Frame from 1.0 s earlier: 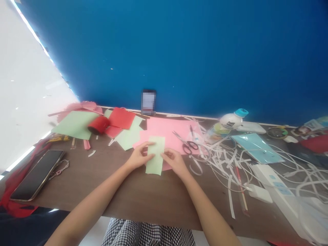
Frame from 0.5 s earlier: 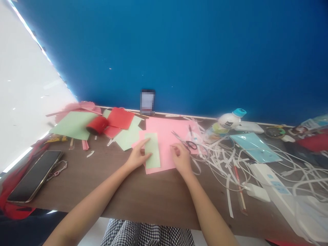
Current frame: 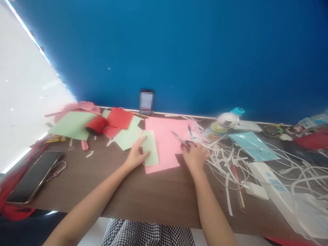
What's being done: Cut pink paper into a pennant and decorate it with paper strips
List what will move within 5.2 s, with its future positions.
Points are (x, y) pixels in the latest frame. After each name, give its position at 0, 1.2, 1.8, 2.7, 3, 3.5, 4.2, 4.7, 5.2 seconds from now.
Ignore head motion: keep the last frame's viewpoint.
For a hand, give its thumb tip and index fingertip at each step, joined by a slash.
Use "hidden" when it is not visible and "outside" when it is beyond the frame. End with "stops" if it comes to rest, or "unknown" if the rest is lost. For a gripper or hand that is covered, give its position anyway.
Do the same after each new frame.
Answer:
light green paper rectangle: (150, 148) (142, 138) stops
black-handled scissors: (183, 142) (166, 158) (165, 156) stops
left hand: (148, 151)/(147, 136) (143, 142)/(130, 130) (146, 146)/(134, 131) stops
right hand: (185, 146)/(187, 144) (167, 158)/(171, 165) (167, 156)/(169, 165) (166, 158)/(169, 164) stops

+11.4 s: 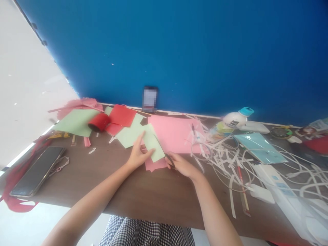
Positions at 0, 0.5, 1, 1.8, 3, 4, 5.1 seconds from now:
light green paper rectangle: (153, 143) (156, 147) (157, 148) (157, 148) (157, 148) (160, 153) (159, 151)
black-handled scissors: (165, 152) (165, 152) (165, 152) (165, 152) (166, 152) (167, 148) (170, 145)
thin light green paper strip: hidden hidden hidden hidden hidden (167, 142) (170, 136)
left hand: (154, 149)/(144, 131) (156, 152)/(148, 133) (158, 155)/(149, 135) (158, 154)/(149, 134) (158, 155)/(150, 135) (160, 160)/(154, 137) (159, 158)/(153, 137)
right hand: (168, 159)/(167, 163) (165, 155)/(165, 159) (165, 154)/(161, 155) (164, 154)/(162, 158) (165, 154)/(163, 157) (166, 151)/(162, 150) (168, 149)/(168, 152)

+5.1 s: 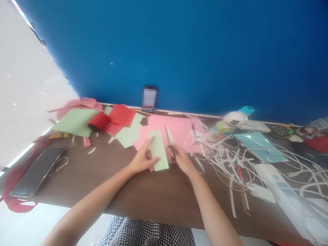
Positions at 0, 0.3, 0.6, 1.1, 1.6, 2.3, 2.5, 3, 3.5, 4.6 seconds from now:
light green paper rectangle: (158, 151) (152, 143) (150, 141) (145, 137) stops
black-handled scissors: (170, 145) (177, 140) (190, 139) (168, 150) (165, 153) stops
thin light green paper strip: (170, 135) (174, 134) (176, 131) stops
left hand: (158, 157)/(153, 136) (153, 150)/(145, 132) (151, 148)/(144, 131) (149, 144)/(136, 128) stops
right hand: (168, 148)/(168, 152) (176, 146)/(181, 141) (186, 140)/(182, 145) (168, 155)/(175, 162) (166, 156)/(171, 166) (166, 156)/(171, 167) (166, 157)/(171, 167) (167, 157)/(171, 167) stops

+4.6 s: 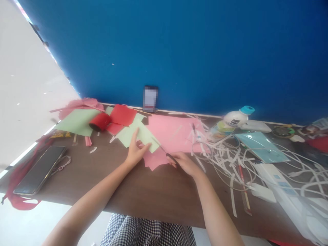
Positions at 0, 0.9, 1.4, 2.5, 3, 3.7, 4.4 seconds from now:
light green paper rectangle: (146, 137) (146, 137) (148, 138) (151, 140) (150, 140) (150, 141) (153, 144)
left hand: (150, 143)/(138, 128) (150, 143)/(138, 128) (151, 145)/(140, 128) (154, 148)/(144, 131) (154, 147)/(143, 130) (153, 150)/(145, 131) (156, 153)/(149, 133)
right hand: (167, 155)/(174, 166) (167, 157)/(174, 165) (167, 156)/(173, 165) (165, 155)/(172, 165) (164, 155)/(170, 165) (161, 157)/(166, 165) (165, 153)/(167, 164)

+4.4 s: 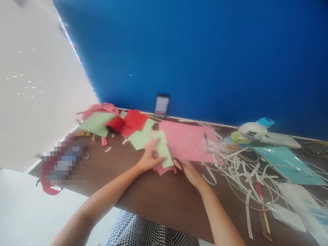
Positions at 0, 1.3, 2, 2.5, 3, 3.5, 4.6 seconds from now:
right hand: (174, 159)/(176, 170) (172, 159)/(164, 155) (172, 159)/(165, 158) (173, 159)/(165, 162) (172, 158)/(163, 154) (172, 156)/(162, 157) (172, 158)/(165, 163)

